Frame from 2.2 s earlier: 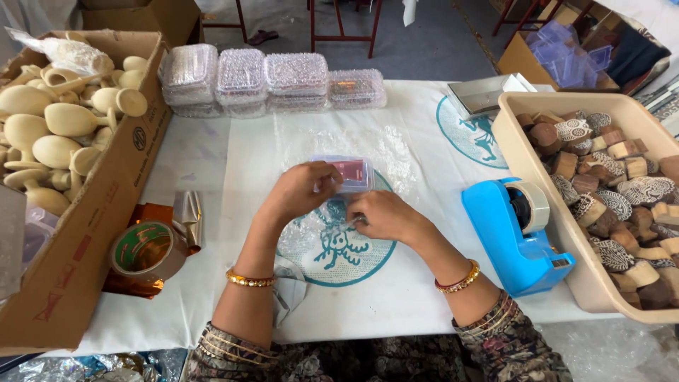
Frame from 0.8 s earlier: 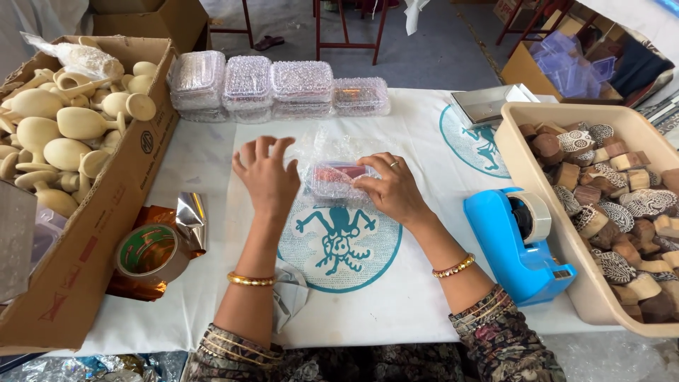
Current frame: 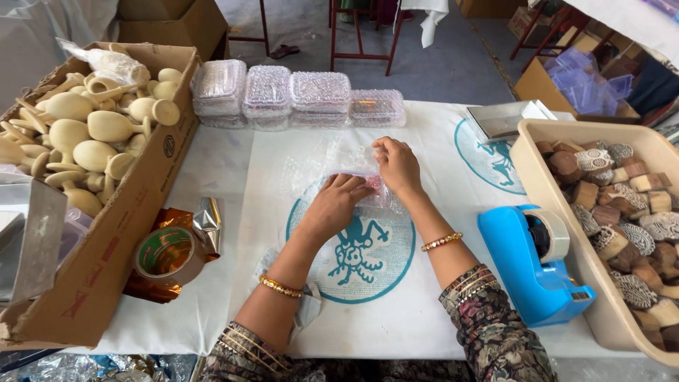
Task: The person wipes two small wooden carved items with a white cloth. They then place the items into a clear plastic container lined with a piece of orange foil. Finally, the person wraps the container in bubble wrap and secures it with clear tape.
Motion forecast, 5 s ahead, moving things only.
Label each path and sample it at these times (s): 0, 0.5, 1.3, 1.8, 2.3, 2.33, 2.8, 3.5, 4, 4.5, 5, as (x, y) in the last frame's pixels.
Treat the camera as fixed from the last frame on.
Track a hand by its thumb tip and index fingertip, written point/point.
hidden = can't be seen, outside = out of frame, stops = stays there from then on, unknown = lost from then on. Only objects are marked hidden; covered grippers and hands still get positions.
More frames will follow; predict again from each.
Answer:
clear plastic container with orange foil lining: (355, 189) (362, 189) (357, 192) (358, 196) (358, 196) (359, 196) (360, 199) stops
bubble wrap sheet: (352, 180) (357, 177) (359, 187) (360, 197) (359, 194) (359, 194) (358, 197) (360, 197) stops
left hand: (351, 202)/(373, 189) (352, 199)/(373, 191) (356, 184)/(372, 160) (285, 172)/(294, 170) (354, 192)/(367, 172) (351, 191)/(364, 176) (343, 193)/(359, 191) (351, 199)/(362, 191) (349, 199)/(367, 186) (356, 196)/(366, 177) (369, 209)/(365, 188)
right hand: (374, 153)/(375, 148) (358, 163)/(362, 157) (372, 185)/(368, 184) (376, 186)/(365, 185) (369, 188)/(367, 186) (369, 188)/(368, 186) (374, 192)/(371, 188) (380, 187)/(374, 189) (381, 181)/(372, 182) (374, 189)/(371, 184) (380, 186)/(375, 185)

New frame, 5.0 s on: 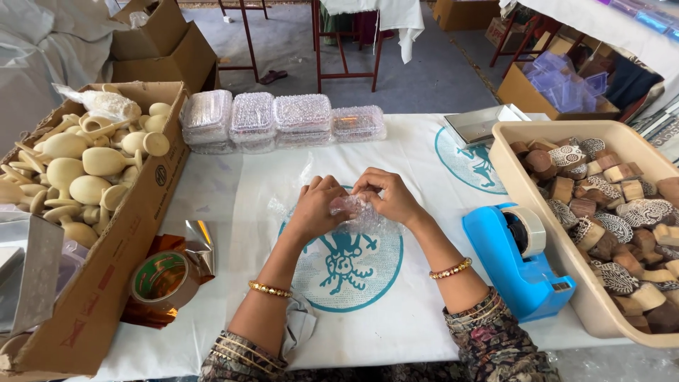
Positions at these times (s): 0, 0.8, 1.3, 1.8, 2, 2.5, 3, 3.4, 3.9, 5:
left hand: (353, 219)/(347, 200) (347, 198)/(323, 207) (324, 188)/(323, 175) (340, 209)/(346, 199) (339, 206)/(343, 193) (342, 203)/(341, 194) (338, 204)/(340, 195) (338, 205)/(341, 195) (338, 204)/(347, 186) (339, 204)/(350, 195)
right hand: (360, 197)/(355, 197) (360, 194)/(355, 187) (357, 194)/(354, 188) (357, 190)/(354, 188) (356, 188)/(353, 186) (360, 183)/(351, 172) (357, 199)/(348, 188) (357, 197)/(353, 194) (361, 192)/(359, 192) (391, 221)/(378, 185)

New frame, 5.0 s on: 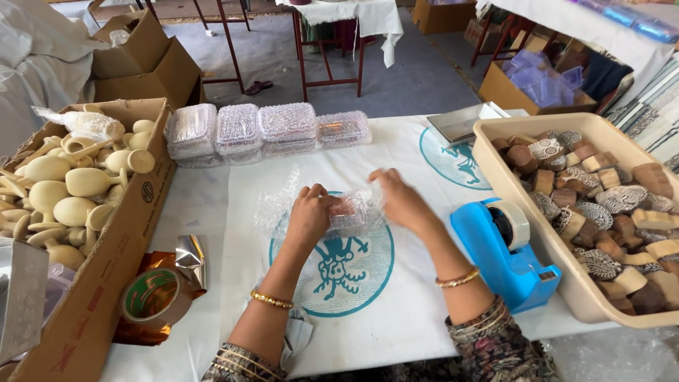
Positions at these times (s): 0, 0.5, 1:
right hand: (380, 222)/(366, 188) (381, 191)/(376, 179) (373, 205)/(377, 193)

